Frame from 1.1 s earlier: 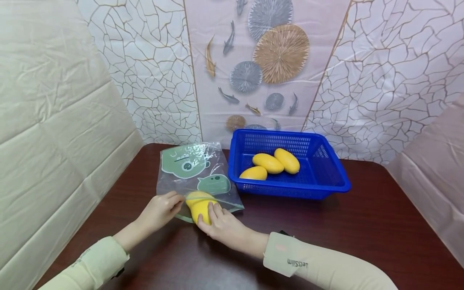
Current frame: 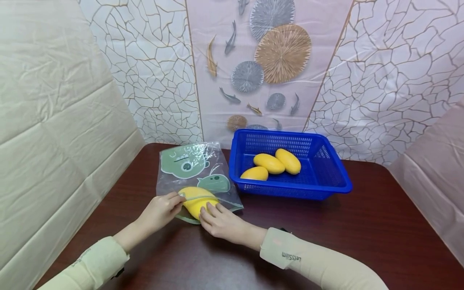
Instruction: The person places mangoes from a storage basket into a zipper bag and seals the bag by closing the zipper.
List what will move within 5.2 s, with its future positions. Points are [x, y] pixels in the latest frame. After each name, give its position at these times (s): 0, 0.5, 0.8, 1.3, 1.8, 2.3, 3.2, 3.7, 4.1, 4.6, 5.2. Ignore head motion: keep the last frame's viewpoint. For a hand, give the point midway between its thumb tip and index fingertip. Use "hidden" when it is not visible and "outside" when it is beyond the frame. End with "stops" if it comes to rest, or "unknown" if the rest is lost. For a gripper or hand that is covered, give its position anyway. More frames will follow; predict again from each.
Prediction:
yellow mango: [199, 202] [198, 194] [196, 188] stops
left hand: [189, 202] [189, 200] [189, 199] [189, 199] [188, 201] [188, 207] [192, 207] [199, 196] [219, 189] [243, 184] [255, 175]
right hand: [208, 216] [209, 213] [207, 208] [208, 203] [212, 218] [216, 224] [240, 214] [249, 205] [254, 198] [263, 189] [274, 174]

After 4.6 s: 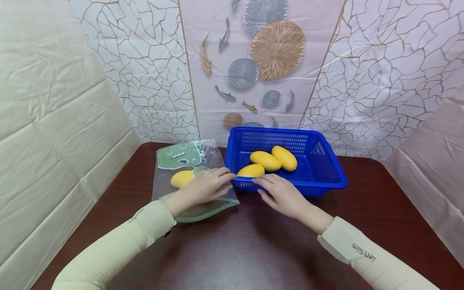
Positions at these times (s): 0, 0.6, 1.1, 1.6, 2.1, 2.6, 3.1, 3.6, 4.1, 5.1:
left hand: [238, 181] [251, 172] [258, 158] unknown
right hand: [259, 186] [270, 171] [276, 161] [285, 157] [284, 149] [292, 141] [290, 142] [282, 149] [281, 150] [283, 155]

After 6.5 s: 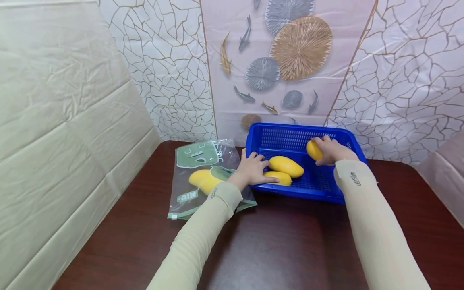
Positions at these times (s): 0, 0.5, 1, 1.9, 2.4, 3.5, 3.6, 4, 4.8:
yellow mango: [319, 151] [320, 148] [319, 150] [319, 151] [317, 149] [312, 152] [313, 152] [316, 154] [316, 161]
left hand: [279, 171] [278, 170] [277, 168] [276, 165] [274, 161] [272, 167] [269, 167] [255, 172] [237, 186]
right hand: [317, 151] [317, 148] [320, 148] [320, 150] [319, 149] [316, 153] [316, 153] [319, 156] [319, 161]

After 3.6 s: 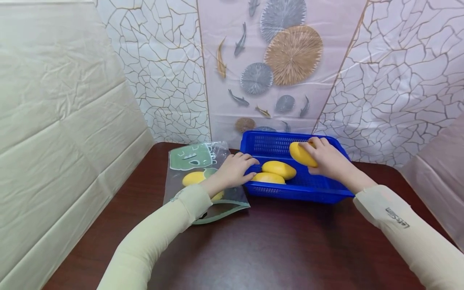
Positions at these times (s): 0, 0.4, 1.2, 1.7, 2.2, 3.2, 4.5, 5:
yellow mango: [304, 155] [306, 156] [306, 163] [306, 170] [302, 176] [281, 193] [254, 223] [243, 222]
left hand: [262, 169] [249, 174] [230, 187] [221, 196] [215, 204] [199, 211] [192, 203] [192, 200]
right hand: [307, 156] [310, 158] [310, 163] [309, 169] [305, 174] [286, 193] [258, 225] [247, 223]

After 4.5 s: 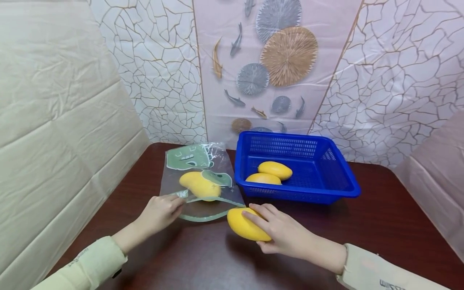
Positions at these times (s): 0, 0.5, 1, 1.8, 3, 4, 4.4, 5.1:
yellow mango: [250, 224] [239, 222] [230, 218] [221, 220] [214, 221] [202, 214] [203, 207] [202, 195]
right hand: [254, 226] [243, 224] [233, 220] [224, 226] [220, 225] [205, 222] [204, 217] [209, 205]

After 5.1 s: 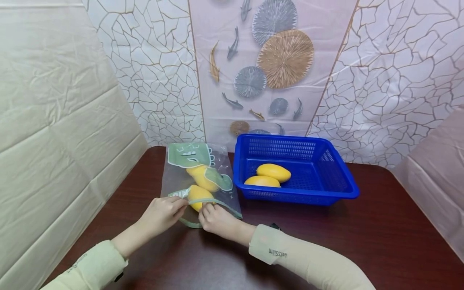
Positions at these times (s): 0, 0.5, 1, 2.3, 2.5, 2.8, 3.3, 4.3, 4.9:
left hand: [191, 204] [192, 205] [190, 205] [190, 209] [191, 208] [197, 203] [217, 193] [254, 172] unknown
right hand: [208, 209] [204, 205] [206, 210] [236, 215] [241, 213] [250, 209] [268, 200] [282, 178] [282, 171]

